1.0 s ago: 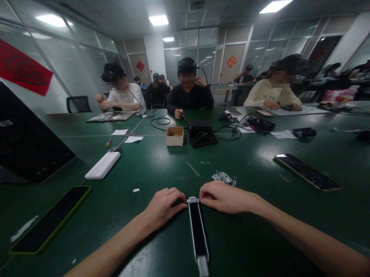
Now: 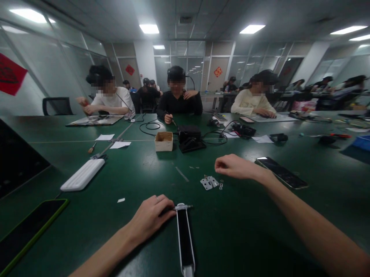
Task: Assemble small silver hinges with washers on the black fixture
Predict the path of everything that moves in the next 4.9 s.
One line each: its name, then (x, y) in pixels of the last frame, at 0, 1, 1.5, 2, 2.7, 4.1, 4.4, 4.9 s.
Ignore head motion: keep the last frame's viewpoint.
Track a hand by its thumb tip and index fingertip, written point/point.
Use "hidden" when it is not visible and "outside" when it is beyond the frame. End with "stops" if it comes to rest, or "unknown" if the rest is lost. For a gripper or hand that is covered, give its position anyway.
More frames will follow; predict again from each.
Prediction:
black fixture with white frame: (185, 239) (185, 238) (185, 239) (185, 239) (185, 239) (182, 238) (182, 238) (175, 246)
left hand: (174, 210)/(174, 209) (172, 211)/(174, 210) (171, 213)/(173, 210) (172, 212)/(171, 212) (173, 211)/(170, 211) (169, 208)/(169, 212) (169, 209)/(168, 213) (170, 215)/(169, 221)
right hand: (217, 171)/(217, 173) (222, 182)/(224, 182) (200, 207)/(200, 205) (194, 212)/(193, 208) (191, 212)/(191, 207) (185, 206)/(183, 203) (184, 205)/(182, 202) (183, 219)/(182, 217)

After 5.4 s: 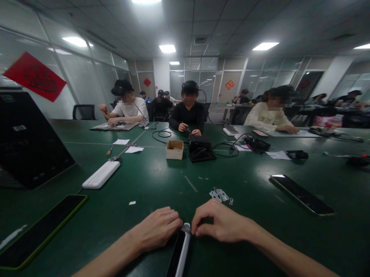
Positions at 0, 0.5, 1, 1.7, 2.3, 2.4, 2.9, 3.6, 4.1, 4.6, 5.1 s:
black fixture with white frame: (179, 253) (180, 255) (182, 248) (192, 245) (195, 242) (194, 243) stops
small silver hinge plates: (219, 195) (219, 195) (219, 195) (219, 195) (219, 195) (219, 195) (219, 195) (217, 195) (221, 194) (230, 185) (230, 185)
left hand: (177, 225)/(178, 230) (179, 227)/(180, 234) (173, 225)/(178, 233) (172, 220)/(174, 226) (176, 219)/(175, 223) (177, 219)/(176, 222) (180, 214)/(180, 217) (178, 215)/(183, 213) (179, 216)/(183, 211) (180, 214)/(183, 213) (180, 213)/(182, 213)
right hand: (195, 236)/(190, 238) (202, 239)/(193, 251) (192, 236)/(190, 236) (190, 213)/(191, 209) (190, 209)/(188, 210) (190, 211)/(188, 212) (212, 185)/(210, 185) (219, 197)/(219, 197) (224, 191)/(221, 193) (233, 182)/(230, 182) (227, 195)/(228, 194)

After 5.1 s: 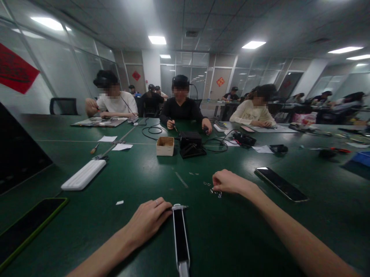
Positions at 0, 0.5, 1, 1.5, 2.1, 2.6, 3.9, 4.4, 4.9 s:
left hand: (170, 209)/(172, 209) (167, 213)/(170, 211) (171, 212)/(173, 206) (172, 212)/(173, 211) (162, 211)/(166, 208) (166, 214)/(171, 211) (170, 208)/(171, 208) stops
right hand: (216, 189)/(216, 188) (213, 188)/(213, 190) (183, 204)/(183, 205) (174, 210)/(174, 215) (184, 204)/(186, 206) (187, 208)/(187, 211) (219, 194)/(218, 194) (206, 198)/(206, 198) (190, 212)/(188, 207)

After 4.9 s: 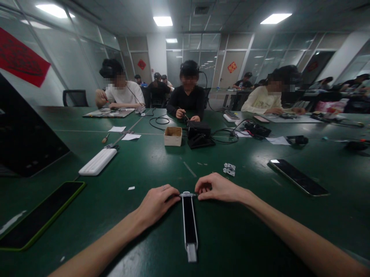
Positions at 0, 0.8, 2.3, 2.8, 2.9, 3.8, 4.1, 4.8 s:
right hand: (198, 200)/(196, 195) (192, 199)/(191, 198) (193, 196)/(192, 196) (223, 181)/(220, 179) (223, 184)/(219, 182) (202, 193)/(202, 194) (197, 194)/(196, 195) (197, 195)/(194, 194)

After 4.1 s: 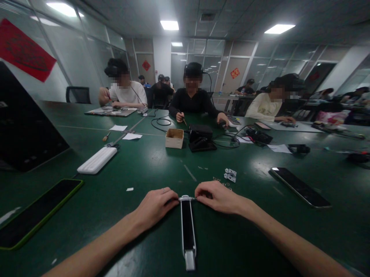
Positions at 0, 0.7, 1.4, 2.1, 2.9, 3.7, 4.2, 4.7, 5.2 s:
black fixture with white frame: (187, 229) (189, 228) (188, 223) (188, 224) (187, 223) (186, 220) (187, 218) (188, 226) (187, 227)
right hand: (198, 199)/(196, 200) (197, 200)/(195, 199) (292, 167)/(290, 160) (317, 190)/(306, 179) (312, 186)/(304, 179) (315, 185)/(305, 180) (315, 186)/(304, 180) (250, 181)/(245, 179) (228, 184)/(224, 184)

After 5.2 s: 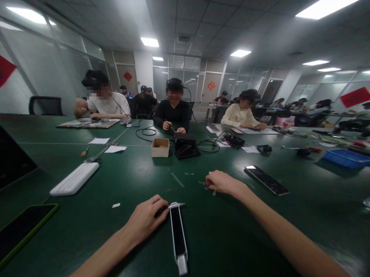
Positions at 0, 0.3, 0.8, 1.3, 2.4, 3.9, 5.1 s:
black fixture with white frame: (178, 235) (179, 234) (177, 223) (176, 220) (176, 217) (176, 219) (179, 236)
right hand: (212, 187)/(209, 187) (212, 187)/(210, 188) (212, 190)/(209, 192) (208, 189)/(204, 189) (208, 188)/(204, 188) (191, 197)/(190, 200) (171, 211)/(170, 213)

